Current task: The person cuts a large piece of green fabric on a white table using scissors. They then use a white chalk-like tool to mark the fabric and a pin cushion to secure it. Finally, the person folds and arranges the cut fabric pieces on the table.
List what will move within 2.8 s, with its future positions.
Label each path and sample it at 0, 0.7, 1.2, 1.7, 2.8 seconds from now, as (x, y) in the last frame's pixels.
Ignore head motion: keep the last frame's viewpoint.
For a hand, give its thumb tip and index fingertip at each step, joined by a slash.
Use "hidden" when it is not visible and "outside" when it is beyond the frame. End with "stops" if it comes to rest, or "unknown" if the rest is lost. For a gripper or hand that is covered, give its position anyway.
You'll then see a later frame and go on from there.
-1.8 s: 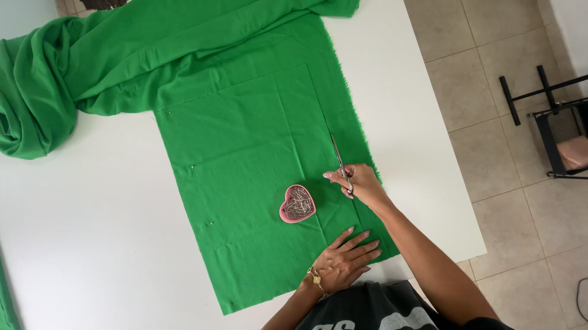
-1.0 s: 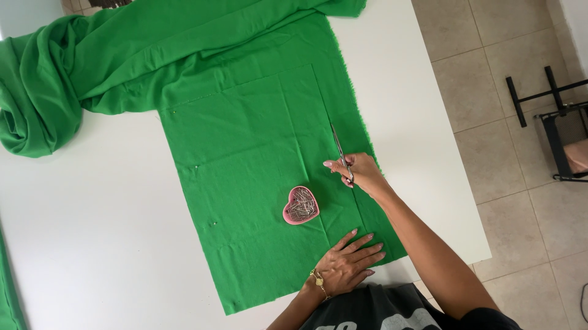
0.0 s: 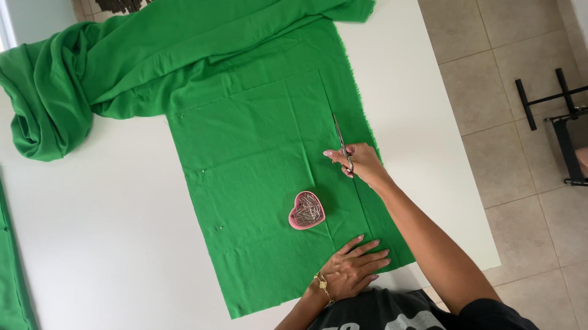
metal scissors: (345, 149) (341, 140) (339, 131) (336, 123) (329, 110)
right hand: (325, 152)/(339, 165) (323, 144)/(334, 157) (320, 135)/(330, 150) (317, 125)/(327, 139) (309, 111)/(322, 126)

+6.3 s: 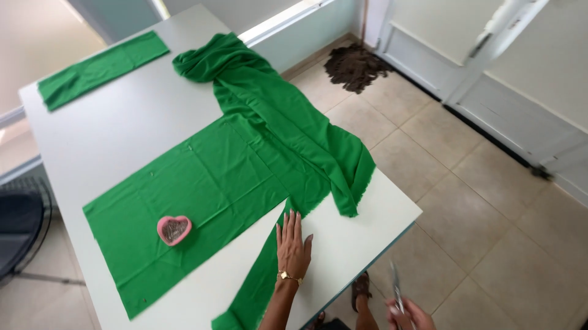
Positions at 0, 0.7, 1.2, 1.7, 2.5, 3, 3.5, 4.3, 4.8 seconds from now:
metal scissors: hidden (297, 213) (272, 211) (272, 204) (270, 205) (299, 206) (299, 209) (300, 203) (296, 199)
large green fabric: (266, 156) (270, 149) (260, 134) stops
left hand: (310, 232)/(298, 212) (304, 233)/(303, 225) (245, 232)/(234, 213) (246, 230)/(229, 216) (245, 230)/(228, 216) (291, 224)/(275, 198) (295, 209)/(276, 195) (297, 204)/(283, 190) (296, 202)/(284, 190)

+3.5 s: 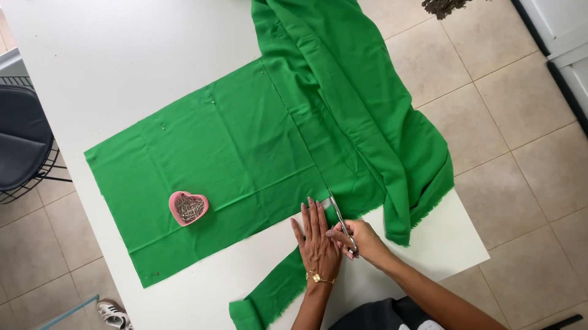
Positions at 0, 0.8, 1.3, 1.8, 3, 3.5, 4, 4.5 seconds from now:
metal scissors: (343, 225) (346, 222) (343, 217) (341, 211) (337, 207) (333, 201) (332, 196) (330, 189)
left hand: (338, 226)/(318, 204) (342, 220)/(329, 198) (341, 219)/(330, 200) (339, 223)/(337, 204) (327, 219)/(316, 196) stops
right hand: (326, 233)/(336, 240) (330, 230)/(339, 237) (325, 224)/(338, 231) (323, 220)/(335, 226) (319, 215)/(331, 222) (314, 211)/(328, 217) (312, 205)/(327, 210) (309, 199)/(326, 205)

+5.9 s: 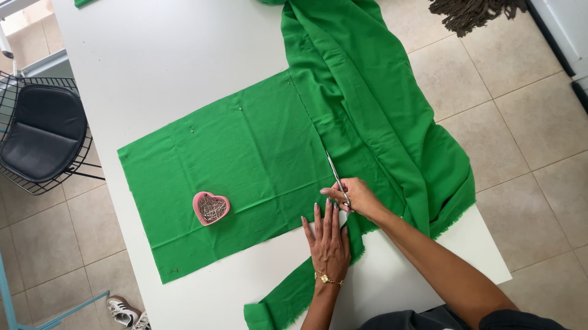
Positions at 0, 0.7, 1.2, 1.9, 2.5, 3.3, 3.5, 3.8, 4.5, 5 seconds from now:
metal scissors: (339, 183) (333, 172) (331, 165) (331, 162) (324, 151) (321, 142) (318, 138) (319, 138) (311, 125) (310, 120)
right hand: (320, 191)/(334, 197) (315, 178)/(328, 189) (312, 173)/(326, 182) (311, 168)/(325, 175) (306, 156)/(319, 165) (303, 150)/(314, 157) (300, 143)/(311, 153) (300, 144)/(311, 152) (293, 131)/(304, 141) (292, 127)/(299, 135)

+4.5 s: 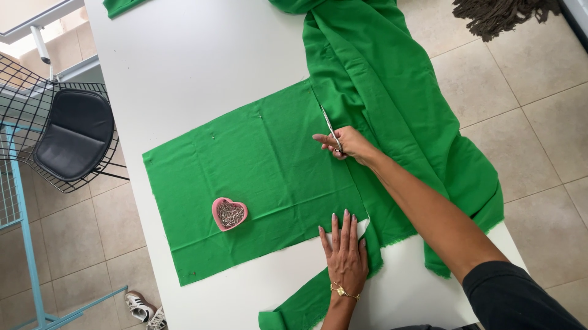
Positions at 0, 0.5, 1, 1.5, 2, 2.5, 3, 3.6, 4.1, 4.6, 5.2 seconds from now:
metal scissors: (333, 133) (331, 128) (329, 122) (326, 117) (324, 111) (322, 106) (321, 102) (319, 99) (394, 142) (398, 219) (401, 287)
left hand: (361, 239)/(354, 216) (361, 239)/(354, 217) (361, 239)/(353, 216) (361, 240)/(353, 217) (360, 240)/(353, 217) (360, 241)/(353, 217) (360, 241)/(352, 218) (360, 242)/(352, 219) (362, 242)/(360, 222) (376, 274)/(380, 256) (354, 302)/(363, 300)
right hand: (314, 138)/(324, 148) (313, 134)/(320, 143) (309, 128)/(320, 139) (306, 125)/(317, 134) (305, 118)/(314, 127) (302, 111)/(313, 123) (301, 109)/(313, 117) (299, 107)/(312, 116) (388, 149)/(383, 162) (439, 266)/(442, 243) (432, 305)/(401, 282)

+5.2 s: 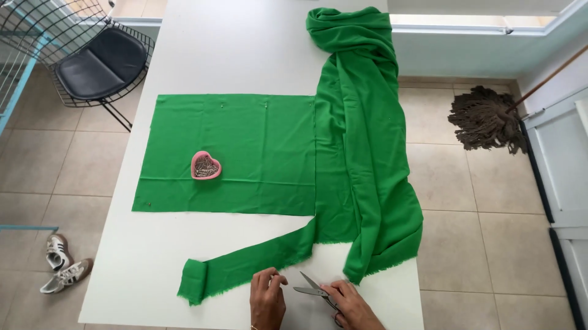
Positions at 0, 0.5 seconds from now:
left hand: (275, 282)/(283, 282) (259, 272)/(272, 262)

